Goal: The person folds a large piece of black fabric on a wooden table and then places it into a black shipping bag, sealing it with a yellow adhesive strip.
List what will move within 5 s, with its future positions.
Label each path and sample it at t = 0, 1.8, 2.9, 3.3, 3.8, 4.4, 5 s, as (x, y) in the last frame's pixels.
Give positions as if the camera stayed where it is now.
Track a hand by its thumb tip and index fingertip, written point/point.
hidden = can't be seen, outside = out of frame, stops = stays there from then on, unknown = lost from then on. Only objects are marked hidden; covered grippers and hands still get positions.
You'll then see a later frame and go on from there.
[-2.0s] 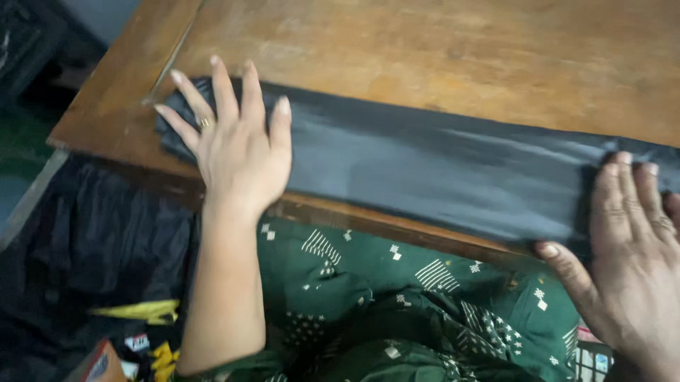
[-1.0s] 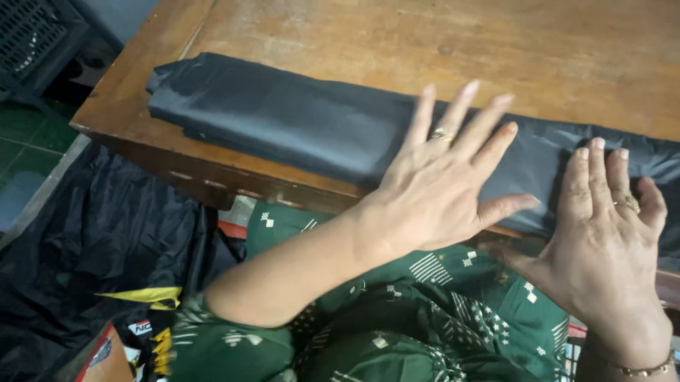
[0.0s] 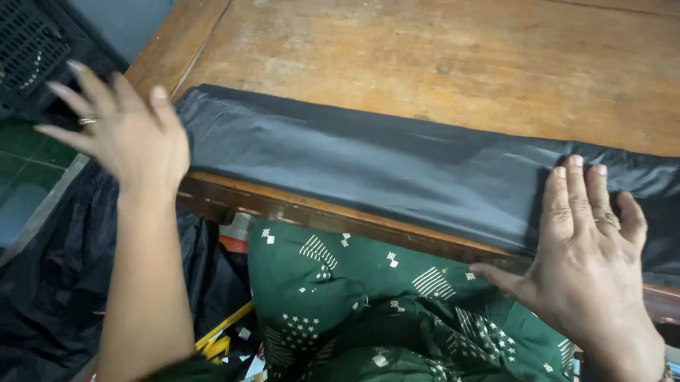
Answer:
long folded black fabric: (510, 193) (563, 177) (467, 149) (456, 160) (417, 176) (414, 177) (390, 177)
left hand: (154, 92)/(114, 77) (192, 82)/(214, 49) (410, 78)/(391, 76) (458, 138)/(413, 127) (404, 153)/(359, 141) (405, 140)/(351, 142) (406, 130)/(358, 149)
right hand: (476, 280)/(567, 176) outside (620, 123)/(650, 155) (654, 131)/(670, 138) outside outside outside

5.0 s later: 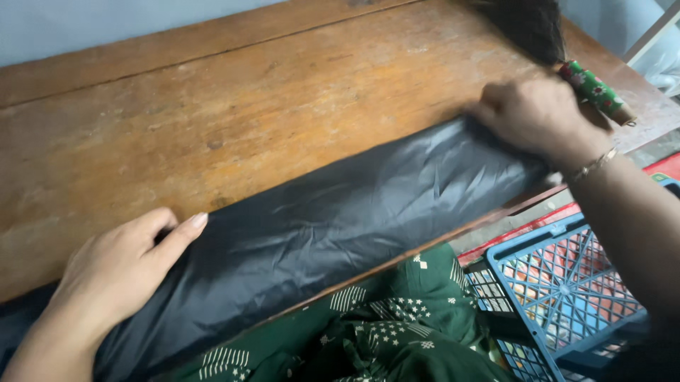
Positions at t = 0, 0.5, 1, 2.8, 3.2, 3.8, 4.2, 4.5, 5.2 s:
long folded black fabric: (218, 271) (254, 215) (220, 275) (217, 273) (215, 265) (216, 257) (216, 257) (208, 261) (213, 253)
feather duster with green handle: (528, 28) (528, 28) (528, 28) hidden (243, 227) (330, 161) (335, 184) (323, 187) hidden
left hand: (201, 223)/(168, 266) (188, 235)/(185, 228) (212, 222)/(163, 263) (207, 217)/(168, 256) (202, 215)/(185, 238) (198, 211)/(172, 251) (198, 205)/(172, 250) (198, 205)/(171, 249) (199, 207)/(167, 254)
right hand: (473, 107)/(497, 111) (153, 343)/(139, 229) (361, 172)/(379, 121) (572, 57)/(580, 47) (385, 265)/(362, 213) (468, 98)/(451, 81) (417, 201)/(428, 148) (400, 195)/(367, 145) unknown

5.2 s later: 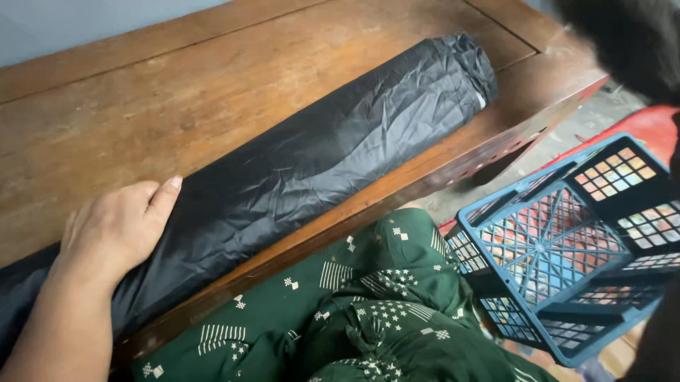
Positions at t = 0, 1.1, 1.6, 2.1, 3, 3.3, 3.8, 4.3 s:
long folded black fabric: (197, 231) (181, 249) (170, 237) (143, 214) (325, 183) (323, 185) (211, 216) (260, 200)
feather duster with green handle: hidden (337, 134) (450, 3) (360, 21) stops
left hand: (178, 186)/(151, 236) (176, 182)/(156, 231) (162, 171)/(134, 217) (150, 210)/(95, 242) outside (136, 262)/(125, 234) (361, 241)/(337, 191) (389, 216)/(358, 176)

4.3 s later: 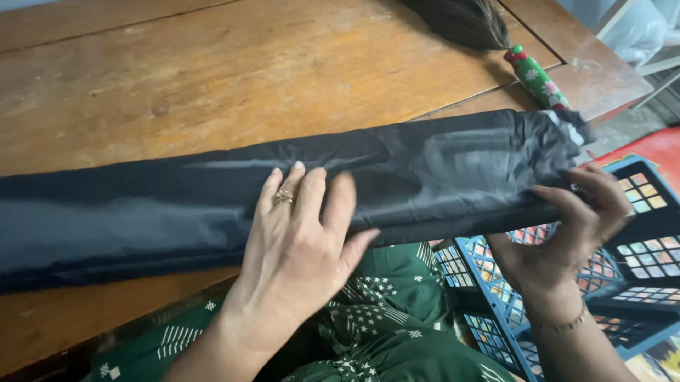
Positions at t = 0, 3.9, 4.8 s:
long folded black fabric: (228, 207) (292, 203) (256, 200)
left hand: (372, 238)/(341, 190) outside (410, 201)/(409, 180)
right hand: (490, 216)/(533, 204) (519, 221)/(515, 216) (536, 211)/(540, 223)

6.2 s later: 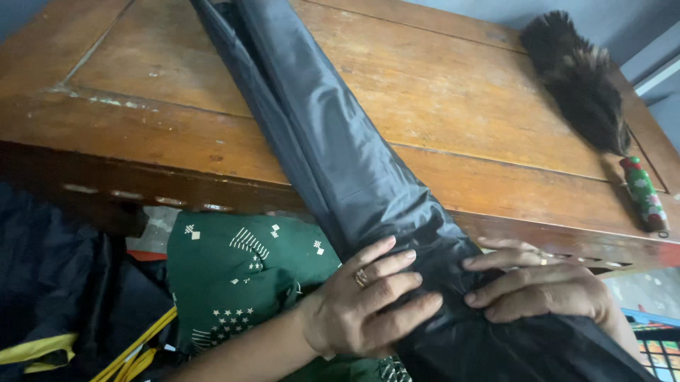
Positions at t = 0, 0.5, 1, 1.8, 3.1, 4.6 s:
long folded black fabric: (393, 212) (386, 230) (418, 256) (414, 260) (380, 178) (387, 146)
left hand: (414, 328)/(436, 310) (346, 316)/(365, 284) (323, 160)/(308, 148) (377, 106)/(351, 143) (322, 109)/(312, 102) (286, 52)/(224, 18)
right hand: (522, 329)/(491, 330) (465, 226)/(449, 210) (520, 238)/(504, 252) (537, 209)/(533, 182) (425, 192)/(425, 185) (454, 157)/(475, 179)

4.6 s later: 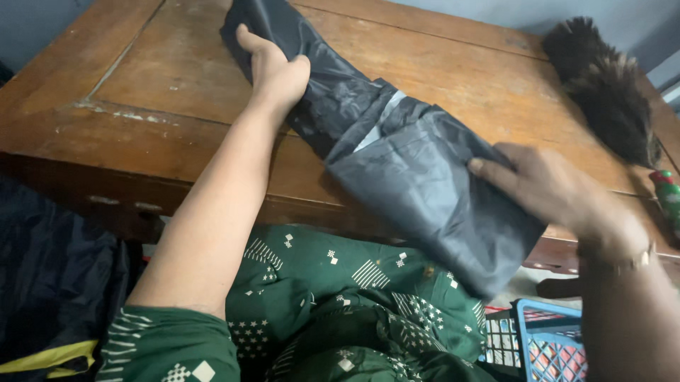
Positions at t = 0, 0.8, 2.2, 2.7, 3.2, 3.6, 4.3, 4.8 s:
long folded black fabric: (404, 159) (425, 142) (412, 140) (409, 138) (420, 140) (421, 135) (403, 104) (396, 113)
left hand: (300, 64)/(239, 32) (370, 157)/(356, 108) (371, 151)/(382, 107) (378, 161)/(394, 119) (369, 177)/(405, 130) (346, 175)/(374, 140) (282, 119)/(298, 129) (202, 148)/(230, 96)
right hand: (474, 171)/(495, 194) (522, 111)/(530, 96) unknown

